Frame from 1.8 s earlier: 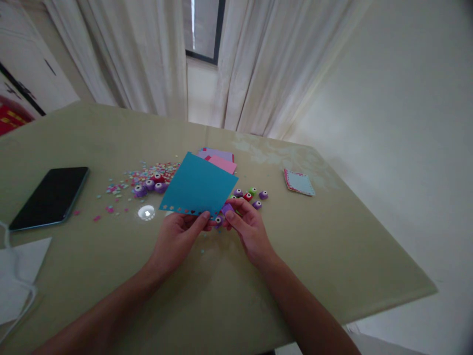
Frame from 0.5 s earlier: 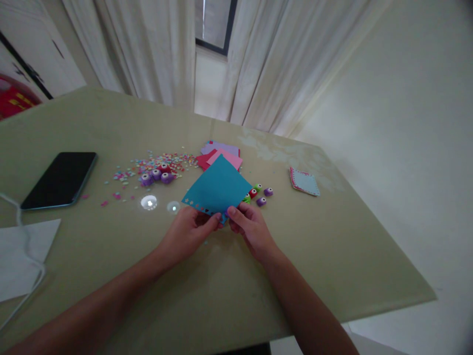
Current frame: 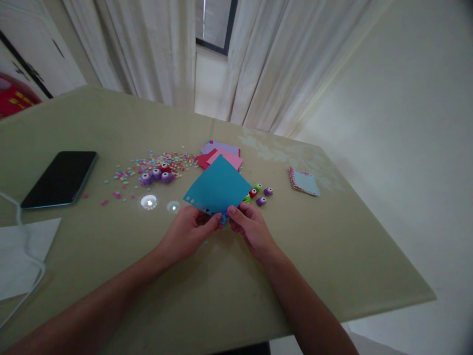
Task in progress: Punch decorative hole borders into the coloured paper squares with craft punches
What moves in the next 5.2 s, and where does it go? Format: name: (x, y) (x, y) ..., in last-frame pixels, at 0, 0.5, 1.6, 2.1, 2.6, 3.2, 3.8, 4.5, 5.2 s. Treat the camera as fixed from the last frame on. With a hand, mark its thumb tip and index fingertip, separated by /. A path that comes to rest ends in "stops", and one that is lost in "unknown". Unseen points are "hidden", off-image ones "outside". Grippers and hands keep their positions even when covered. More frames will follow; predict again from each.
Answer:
blue paper square: (220, 187) (220, 188) (199, 176) (231, 212) (216, 193) (204, 179) (205, 180) (216, 194) (220, 192)
purple craft punch: (167, 177) (167, 177) (167, 177) (167, 177) (197, 189) (241, 207) (235, 208) (231, 213) (231, 216)
left hand: (225, 216)/(222, 222) (225, 216)/(222, 221) (213, 199)/(210, 208) (209, 225)/(210, 237) (197, 212)/(204, 233) (221, 208)/(218, 211) (223, 209)/(220, 213) (226, 219)/(225, 215) (223, 213)/(221, 228)
right hand: (228, 207)/(232, 216) (228, 206)/(230, 217) (220, 221)/(221, 219) unknown

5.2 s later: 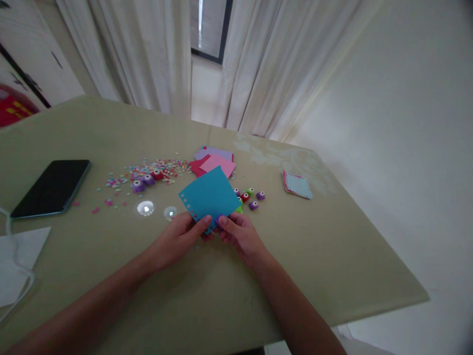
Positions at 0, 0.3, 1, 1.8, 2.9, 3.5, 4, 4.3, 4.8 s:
blue paper square: (210, 197) (214, 202) (213, 202) (186, 187) (156, 230) (193, 191) (195, 195) (198, 199) (200, 199)
purple craft punch: (220, 221) (219, 223) (218, 222) (220, 232) hidden (213, 226) stops
purple craft punch: (138, 185) (138, 185) (138, 185) (138, 185) (208, 234) (221, 217) (222, 218) stops
left hand: (213, 218)/(212, 233) (213, 219)/(214, 231) (213, 221)/(213, 230) (201, 204)/(202, 219) (190, 227)/(196, 248) (209, 214)/(201, 232) (210, 217)/(201, 230) (212, 222)/(204, 232) (213, 220)/(209, 224)
right hand: (219, 218)/(219, 226) (216, 218)/(217, 226) (215, 216)/(216, 228) (211, 232)/(214, 230) (192, 235)/(199, 230) (222, 215)/(222, 208) (219, 220)/(226, 209) (221, 216)/(225, 208) (221, 216)/(220, 219)

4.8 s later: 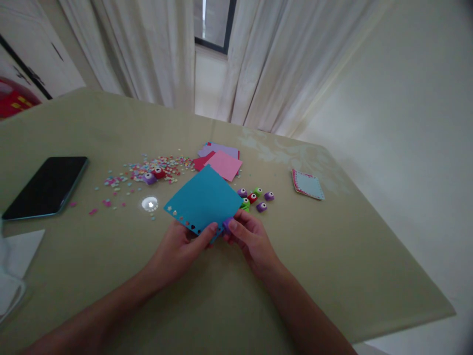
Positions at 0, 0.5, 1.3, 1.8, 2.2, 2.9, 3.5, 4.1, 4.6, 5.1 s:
blue paper square: (205, 201) (210, 203) (211, 205) (211, 207) (200, 194) (209, 256) (202, 268) (190, 208) (199, 203) (208, 210)
purple craft punch: (150, 178) (150, 178) (150, 178) (150, 178) (150, 178) (150, 178) (165, 207) (222, 227) (232, 228) (232, 227)
left hand: (219, 225)/(215, 229) (219, 227)/(217, 222) (220, 227)/(219, 220) (219, 228)/(220, 223) (213, 216)/(209, 216) (208, 247)/(213, 232) (206, 263)/(210, 239) (195, 221)/(195, 239) (215, 226)/(209, 233) (215, 233)/(210, 239)
right hand: (228, 222)/(226, 223) (225, 225)/(224, 231) (224, 223)/(226, 235) (222, 225)/(228, 235) (223, 229)/(228, 224) (192, 209)/(186, 200) (170, 208)/(165, 210) (215, 236)/(216, 220) (222, 238)/(229, 222) (224, 231)/(228, 222)

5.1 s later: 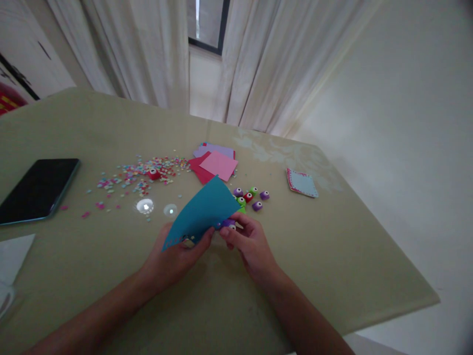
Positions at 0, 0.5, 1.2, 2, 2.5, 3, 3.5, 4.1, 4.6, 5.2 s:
blue paper square: (204, 210) (207, 207) (210, 208) (187, 190) (181, 196) (199, 208) (202, 211) stops
left hand: (211, 232)/(206, 239) (213, 230)/(207, 240) (215, 232)/(214, 234) (203, 217)/(206, 232) (190, 224)/(198, 251) (204, 232)/(205, 256) (188, 227)/(189, 235) (188, 226)/(188, 230) stops
right hand: (220, 230)/(224, 221) (225, 224)/(224, 222) (224, 222)/(227, 234) (226, 222)/(229, 220) (215, 237)/(215, 235) (233, 228)/(234, 246) (234, 234)/(237, 253) stops

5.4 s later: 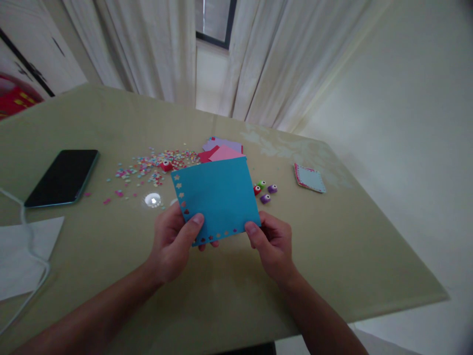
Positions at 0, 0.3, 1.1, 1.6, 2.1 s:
blue paper square: (217, 199) (217, 199) (224, 196) (223, 218) (191, 198)
left hand: (204, 212)/(202, 214) (205, 213)/(204, 213) (229, 216)/(225, 225) (216, 227)/(215, 239) (207, 211)/(213, 231)
right hand: (247, 222)/(251, 241) (247, 221)/(251, 240) (248, 207)/(246, 222) (162, 170)/(158, 167) unknown

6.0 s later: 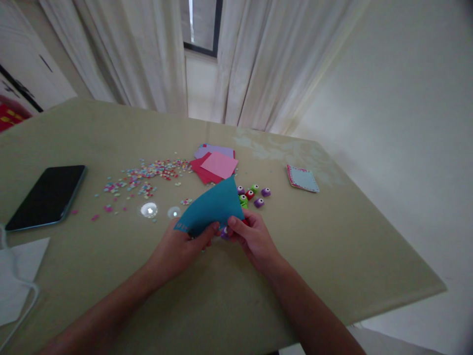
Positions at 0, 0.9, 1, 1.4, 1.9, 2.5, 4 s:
blue paper square: (214, 207) (196, 196) (197, 197) (203, 200) (203, 199) (211, 205) (209, 203)
left hand: (216, 224)/(207, 240) (211, 212)/(200, 234) (212, 213)/(202, 234) (214, 217)/(205, 236) (215, 218)/(206, 234) (216, 223)/(210, 237) (219, 225)/(212, 230)
right hand: (227, 217)/(228, 225) (220, 227)/(226, 217) (220, 225)/(227, 221) (221, 223)/(227, 226) (221, 225)/(225, 228) (221, 225)/(225, 229) (228, 221)/(231, 233)

